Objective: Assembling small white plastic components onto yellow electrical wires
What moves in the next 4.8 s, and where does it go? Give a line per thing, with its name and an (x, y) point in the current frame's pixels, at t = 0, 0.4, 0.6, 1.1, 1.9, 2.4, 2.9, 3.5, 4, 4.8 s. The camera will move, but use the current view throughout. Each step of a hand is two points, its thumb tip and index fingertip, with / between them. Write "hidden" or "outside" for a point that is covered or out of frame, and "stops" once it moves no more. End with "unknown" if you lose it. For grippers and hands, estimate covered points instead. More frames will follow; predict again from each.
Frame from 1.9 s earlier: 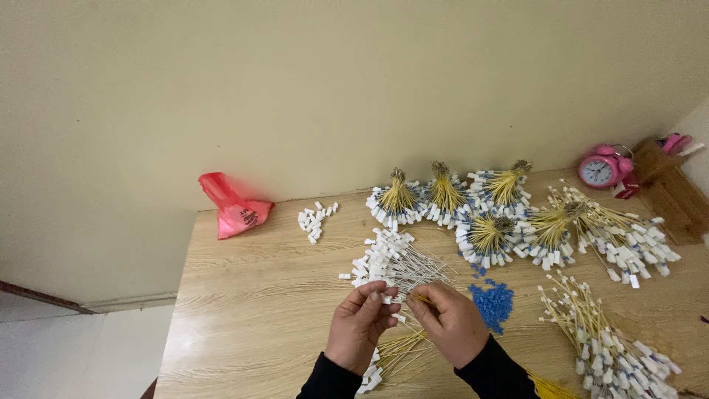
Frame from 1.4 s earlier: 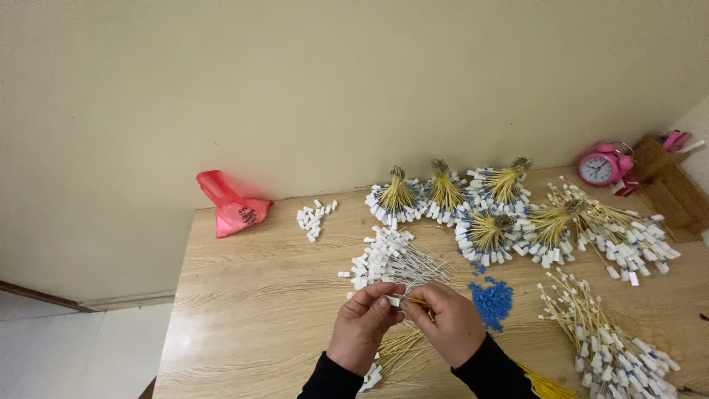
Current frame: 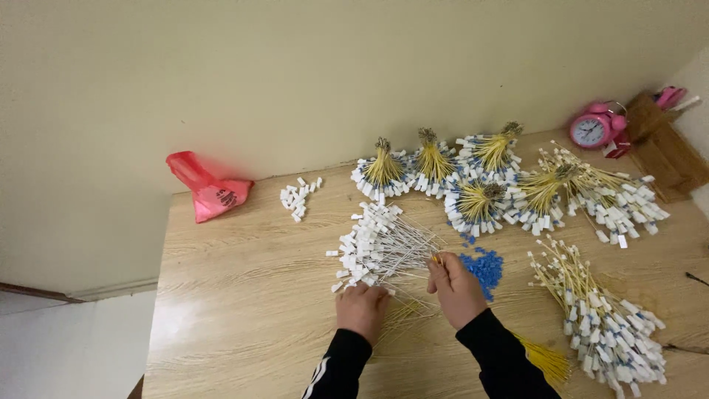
small bunch of yellow wires: (436, 259) (430, 277) (426, 279) (423, 280) (426, 283) (415, 280) (412, 274) (414, 279) stops
left hand: (389, 294)/(384, 294) (391, 297)/(388, 291) (389, 295)/(387, 287) (384, 285)/(388, 281) (401, 291)/(396, 290) (387, 283)/(390, 275) (385, 283)/(388, 288) (374, 281)/(377, 277) (367, 280)/(374, 269) (373, 286)/(381, 273)
right hand: (432, 262)/(433, 281) (426, 281)/(428, 288) (421, 282)/(423, 289) (418, 284)/(422, 296) (420, 289)/(418, 286) (409, 282)/(410, 291) (409, 277)/(407, 283) (398, 284)/(396, 283) stops

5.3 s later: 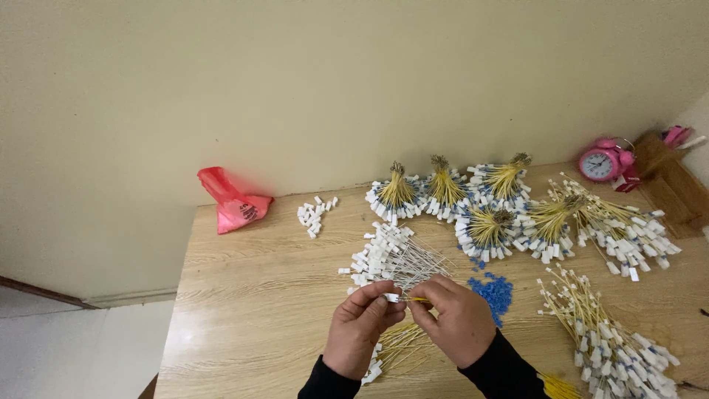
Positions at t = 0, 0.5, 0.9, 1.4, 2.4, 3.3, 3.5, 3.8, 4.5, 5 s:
small bunch of yellow wires: (420, 299) (417, 299) (411, 300) (405, 309) (424, 304) (418, 308) (420, 309) (418, 311) (419, 306) (407, 309)
white connector with wire: (391, 297) (393, 298) (391, 303) (385, 326) hidden hidden hidden hidden hidden hidden
white connector with wire: hidden hidden hidden hidden (370, 299) (389, 306) (391, 307) (391, 307) (389, 306) (393, 312)
left hand: (384, 300)/(391, 287) (386, 301)/(393, 288) (385, 306)/(390, 293) (380, 327)/(389, 320) (375, 303)/(370, 297) (381, 306)/(385, 296) (382, 305)/(387, 298) (382, 304)/(387, 298) (381, 303)/(383, 300) (387, 309)/(387, 309)
right hand: (412, 303)/(412, 302) (408, 301)/(409, 302) (407, 304)/(409, 306) (401, 317)/(412, 333) (417, 306)/(420, 312) (409, 310)/(409, 308) (410, 312)/(409, 308) (410, 312)/(408, 312) (407, 308)/(407, 307) (404, 312)/(408, 316)

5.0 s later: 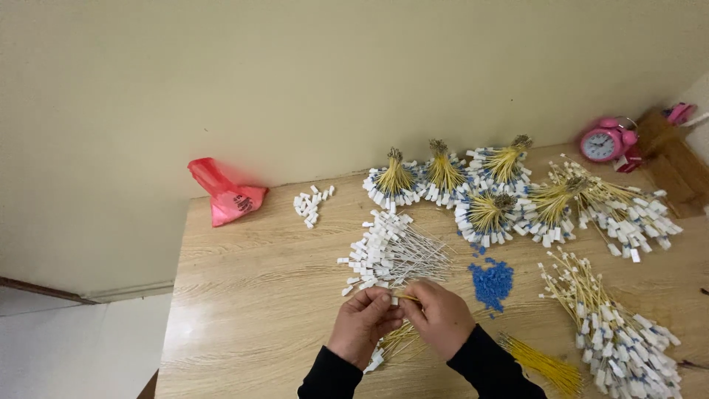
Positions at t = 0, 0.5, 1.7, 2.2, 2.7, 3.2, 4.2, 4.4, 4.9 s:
small bunch of yellow wires: (408, 297) (413, 292) (413, 292) (416, 288) (417, 290) (416, 284) (422, 293) stops
left hand: (388, 298)/(387, 297) (367, 307)/(371, 317) (391, 294)/(390, 285) (394, 294)/(395, 295) (388, 292)/(391, 286) (393, 294)/(396, 291) (379, 289)/(388, 282) (379, 288)/(389, 283) (383, 291)/(390, 288)
right hand: (404, 301)/(408, 304) (411, 293)/(406, 292) (406, 296)/(403, 296) (412, 291)/(412, 298) (410, 296)/(408, 297) (416, 283)/(412, 289) (410, 295)/(410, 293) stops

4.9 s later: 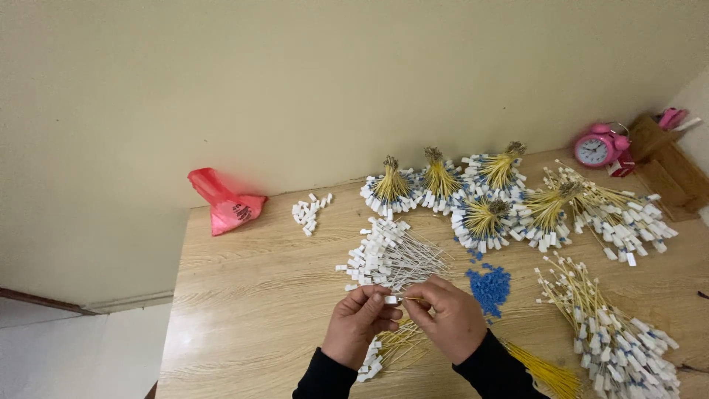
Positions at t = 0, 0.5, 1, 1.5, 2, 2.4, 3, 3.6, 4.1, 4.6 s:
small bunch of yellow wires: (415, 298) (412, 298) (407, 316) (429, 298) (411, 296) (412, 296) (416, 298) (408, 299) (406, 307) (398, 329)
white connector with wire: (390, 299) (390, 303) (379, 327) hidden hidden hidden hidden hidden hidden hidden
white connector with wire: hidden hidden hidden (370, 310) (369, 293) (385, 297) (389, 300) (386, 299) (390, 306) (380, 329)
left hand: (380, 296)/(387, 293) (380, 300)/(387, 297) (378, 327)/(380, 330) (373, 314)/(363, 315) (368, 295)/(369, 289) (376, 297)/(381, 293) (380, 299)/(386, 295) (376, 297)/(384, 294) (381, 303)/(386, 299) (377, 327)/(378, 330)
right hand: (408, 300)/(404, 299) (406, 302)/(407, 304) (402, 317)/(401, 315) (427, 298)/(425, 304) (406, 299)/(404, 300) (407, 301)/(405, 299) (413, 300)/(411, 300) (409, 302)/(400, 294) (404, 308)/(407, 311) (398, 334)/(400, 329)

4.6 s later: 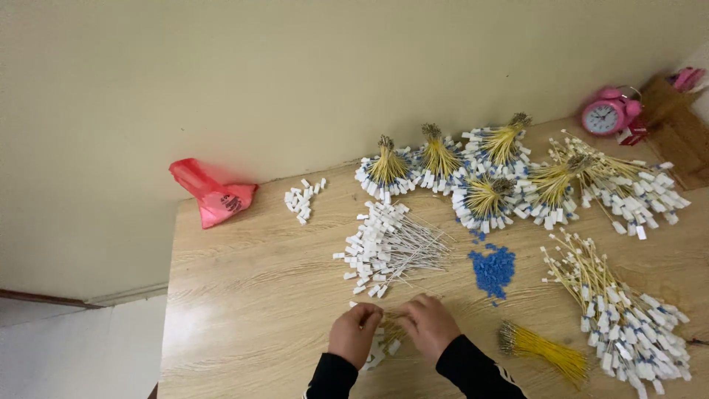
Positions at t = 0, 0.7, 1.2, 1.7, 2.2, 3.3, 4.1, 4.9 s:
small bunch of yellow wires: hidden hidden (530, 338) (553, 304) (444, 280) (414, 281) (408, 287) (392, 295)
white connector with wire: hidden (357, 289) (346, 289) (341, 298) (406, 282) (379, 280) (385, 290) (379, 300)
left hand: (378, 315)/(380, 317) (362, 296)/(358, 284) (345, 295)/(347, 285) (336, 301)/(338, 291) (406, 291)/(406, 283) (373, 280)/(375, 272) (378, 290)/(379, 280) (376, 300)/(376, 292)
right hand: (400, 320)/(402, 314) (508, 326)/(510, 315) (527, 345)/(537, 344) (557, 311)/(554, 298) (450, 286)/(450, 291) (404, 284)/(403, 282) (399, 293)/(401, 289) (389, 300)/(402, 307)

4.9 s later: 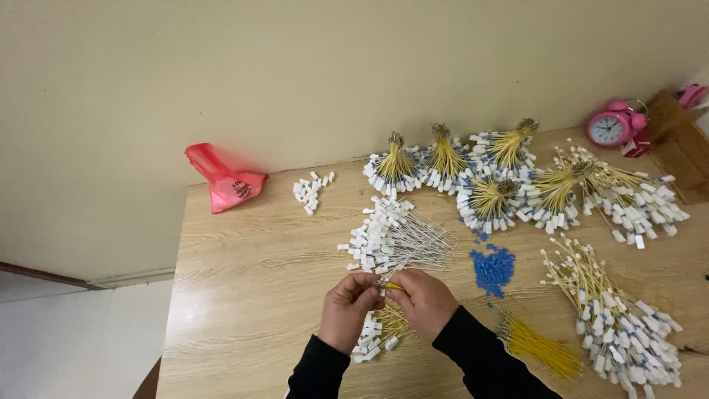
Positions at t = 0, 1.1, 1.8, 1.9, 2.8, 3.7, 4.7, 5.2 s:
small bunch of yellow wires: (393, 286) (432, 276) (423, 277) (416, 278) (415, 273) (418, 281) (420, 281) (410, 289)
white connector with wire: hidden (375, 268) (381, 266) (385, 272) (390, 277) (380, 283) (389, 286) (388, 293)
left hand: (377, 291)/(377, 282) (385, 275)/(381, 270) (385, 271)/(380, 268) (387, 279)/(384, 274) (391, 283)/(392, 288) (383, 286)/(382, 277) (382, 286)/(388, 274) (381, 292)/(387, 285)
right hand: (389, 290)/(402, 298) (433, 280)/(431, 282) (425, 282)/(422, 282) (420, 284)/(414, 286) (417, 275)/(415, 287) (408, 285)/(408, 281) (409, 286)/(408, 281) (403, 291)/(407, 294)

